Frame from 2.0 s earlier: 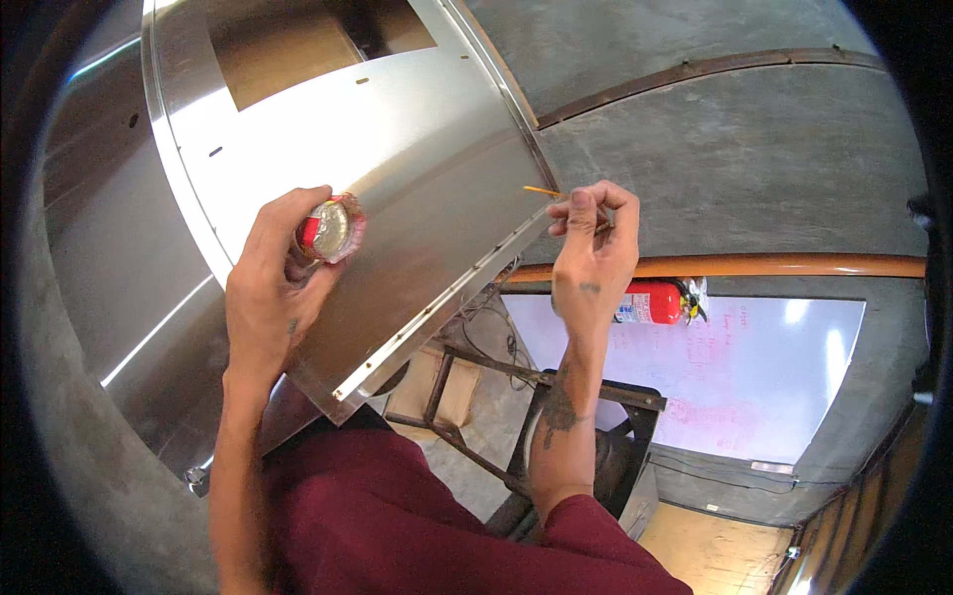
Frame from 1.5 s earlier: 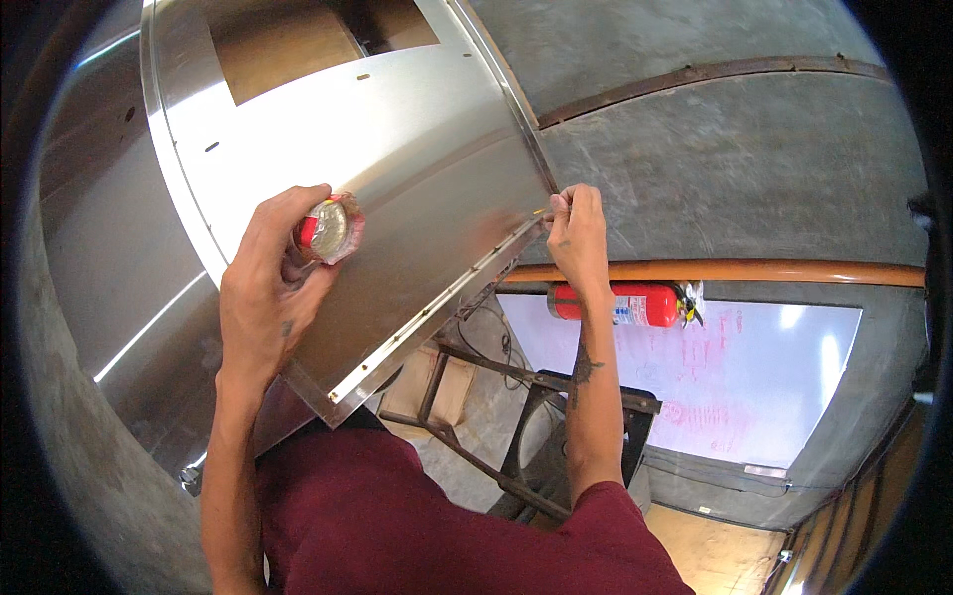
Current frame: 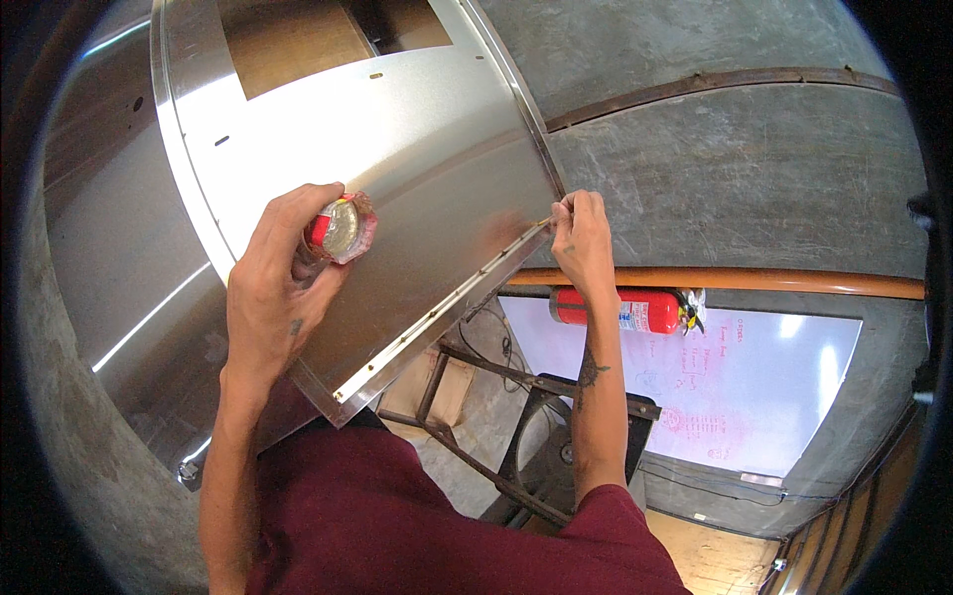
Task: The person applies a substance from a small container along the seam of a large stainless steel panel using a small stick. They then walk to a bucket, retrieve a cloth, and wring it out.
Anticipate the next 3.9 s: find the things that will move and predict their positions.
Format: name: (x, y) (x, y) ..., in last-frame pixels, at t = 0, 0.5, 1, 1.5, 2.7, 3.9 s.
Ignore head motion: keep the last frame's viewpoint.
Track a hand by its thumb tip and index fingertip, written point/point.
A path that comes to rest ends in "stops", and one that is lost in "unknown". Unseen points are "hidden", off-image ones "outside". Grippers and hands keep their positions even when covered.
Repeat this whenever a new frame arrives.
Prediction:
thin orange stick: (546, 222) (553, 221) (554, 206) (551, 216) (546, 222) (358, 216)
right hand: (560, 206)/(566, 207) (568, 204)/(574, 208) (579, 199)/(580, 206) (570, 200)/(575, 207) (562, 205)/(568, 210) (381, 224)/(393, 208)

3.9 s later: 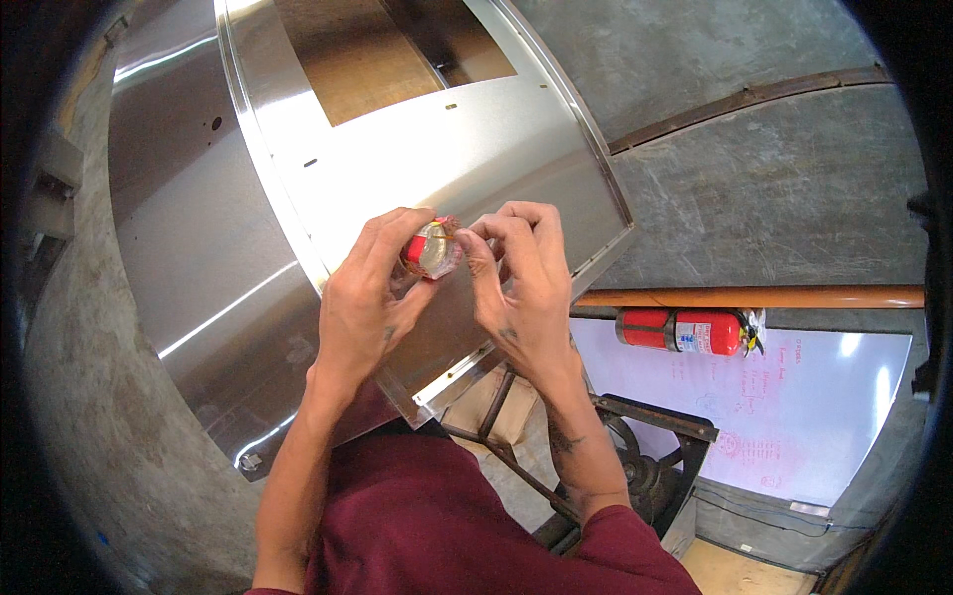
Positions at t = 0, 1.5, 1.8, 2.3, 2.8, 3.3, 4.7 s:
thin orange stick: (445, 237) (626, 234) (625, 235) (625, 235) (625, 235) (628, 234) (495, 238)
right hand: (466, 244)/(476, 230) (640, 216)/(645, 220) (639, 217)/(643, 221) (637, 219)/(641, 221) (636, 219)/(641, 222) (640, 218)/(645, 221) (524, 239)/(538, 230)

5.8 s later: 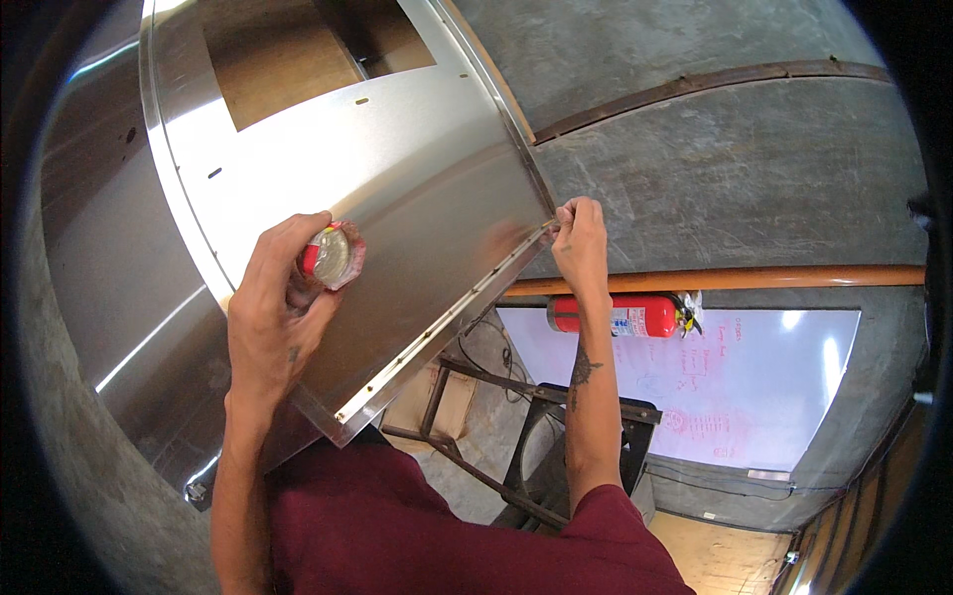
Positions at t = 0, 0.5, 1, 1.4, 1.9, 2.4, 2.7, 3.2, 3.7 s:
thin orange stick: (549, 225) (549, 226) (571, 212) (569, 217) (567, 219) (565, 218) (565, 217) (571, 219) (396, 257)
right hand: (562, 209)/(566, 210) (560, 212)/(566, 210) (590, 205)/(591, 209) (590, 213)/(588, 219) (588, 215)/(585, 220) (586, 215)/(585, 219) (586, 214)/(584, 219) (594, 216)/(590, 220) (430, 259)/(440, 254)

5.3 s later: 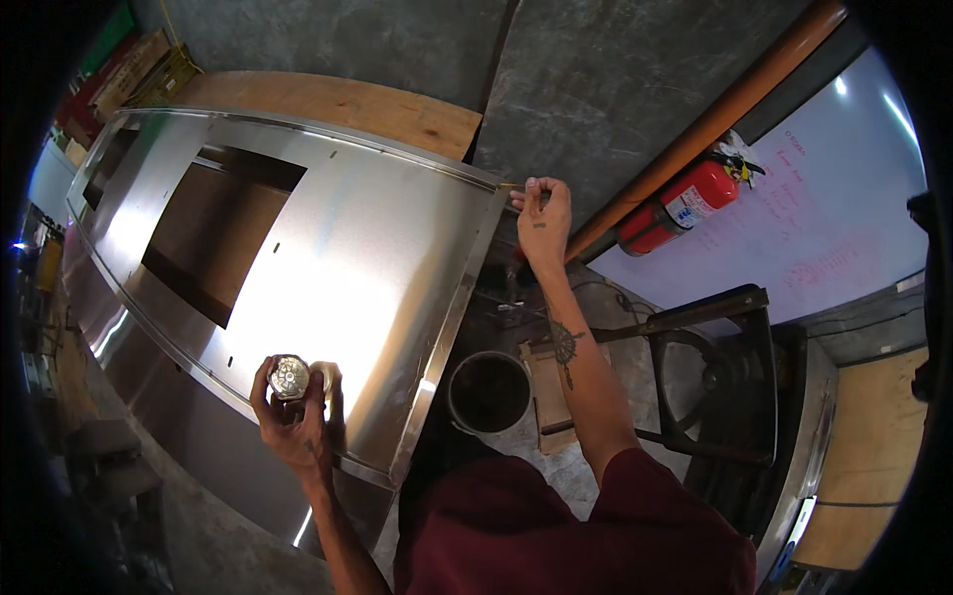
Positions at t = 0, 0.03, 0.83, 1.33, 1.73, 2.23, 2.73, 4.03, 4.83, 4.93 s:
small red-labelled can: (289, 379) (288, 379) (290, 375) (291, 374) (291, 374) (292, 374) (289, 373) (290, 374) (308, 370) (303, 365)
thin orange stick: (512, 186) (511, 186) (509, 181) (509, 181) (509, 181) (509, 182) (527, 181) (523, 184) (521, 202) (520, 205)
left hand: (309, 379)/(269, 359) (309, 379)/(269, 359) (309, 375)/(269, 354) (309, 375)/(269, 354) (309, 375)/(270, 354) (311, 375)/(269, 354) (309, 373)/(269, 352) (308, 375)/(268, 353) (333, 373)/(292, 355) (329, 370)/(283, 352)
right hand: (529, 178)/(531, 186) (528, 178)/(531, 186) (526, 172)/(530, 180) (527, 174)/(529, 182) (526, 173)/(530, 181) (527, 173)/(529, 181) (547, 177)/(541, 183) (543, 181)/(536, 187) (565, 217)/(554, 215) (547, 212)/(537, 209)

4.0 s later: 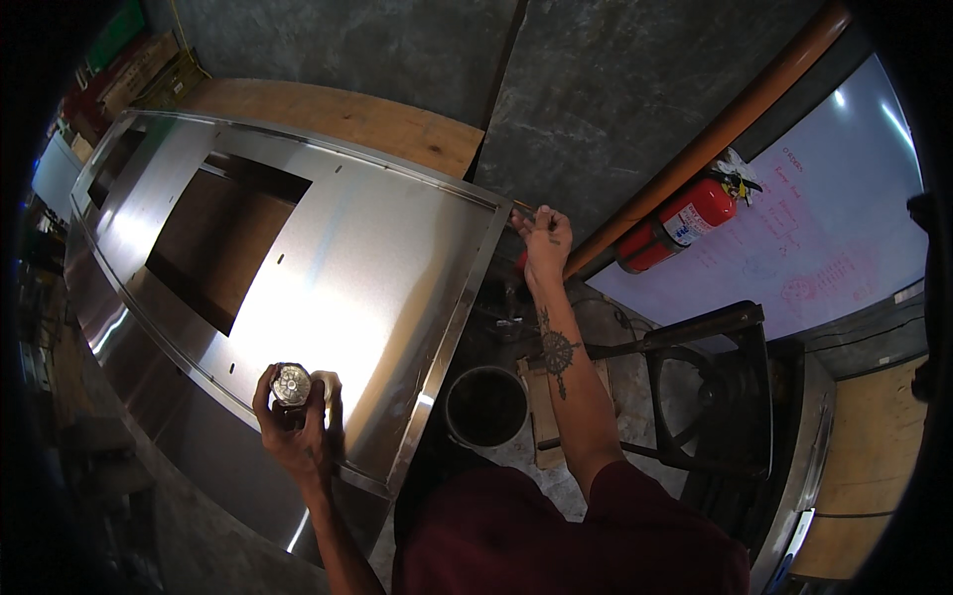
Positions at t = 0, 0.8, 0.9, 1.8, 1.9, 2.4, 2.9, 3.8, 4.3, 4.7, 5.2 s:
small red-labelled can: (292, 387) (309, 384) (305, 379) outside outside outside (171, 571) (213, 486) (318, 422) hidden hidden
thin orange stick: (524, 207) (521, 226) (520, 229) outside outside outside hidden hidden hidden hidden hidden
left hand: (309, 389)/(271, 366) (334, 388)/(294, 369) (330, 385)/(286, 365) outside outside outside (180, 573)/(160, 563) (214, 529)/(198, 512) (255, 548)/(248, 547) stops
right hand: (543, 204)/(537, 210) (564, 240)/(554, 239) (546, 236)/(536, 233) outside outside outside (173, 590)/(141, 561) (217, 495)/(209, 476) (316, 432)/(315, 415) (335, 429)/(331, 410) (314, 451)/(310, 434)

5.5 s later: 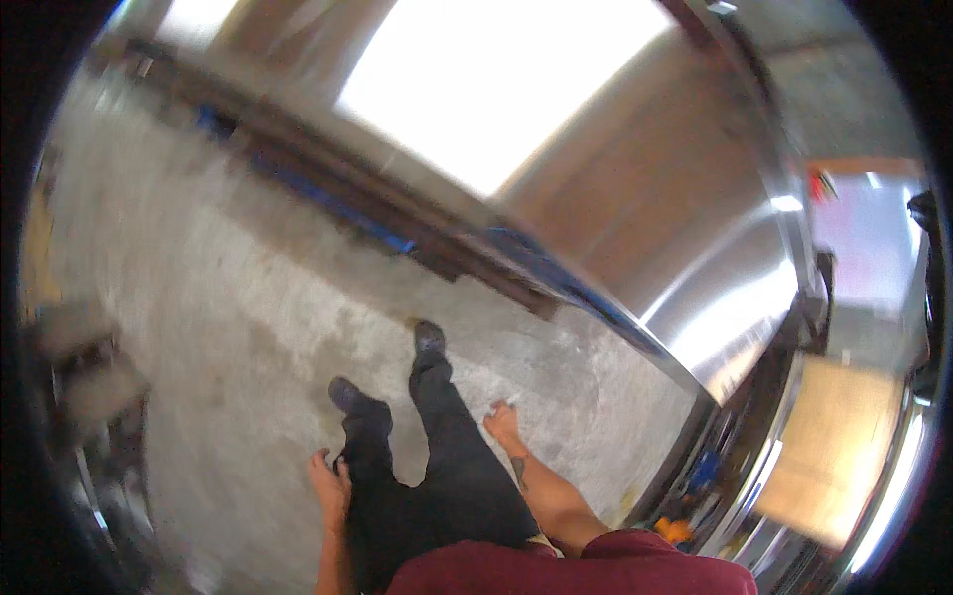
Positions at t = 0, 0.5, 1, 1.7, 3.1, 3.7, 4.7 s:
left hand: (342, 463)/(327, 452) (365, 454)/(358, 456) (612, 422)/(605, 415) (663, 333)/(660, 329) (643, 330)/(631, 327) (642, 329)/(631, 328) (642, 341)/(632, 341)
right hand: (485, 415)/(492, 405) (519, 505)/(522, 504) (615, 469)/(614, 465) (676, 349)/(675, 348) (595, 284)/(595, 276) (595, 283)/(598, 273) (635, 282)/(634, 268)

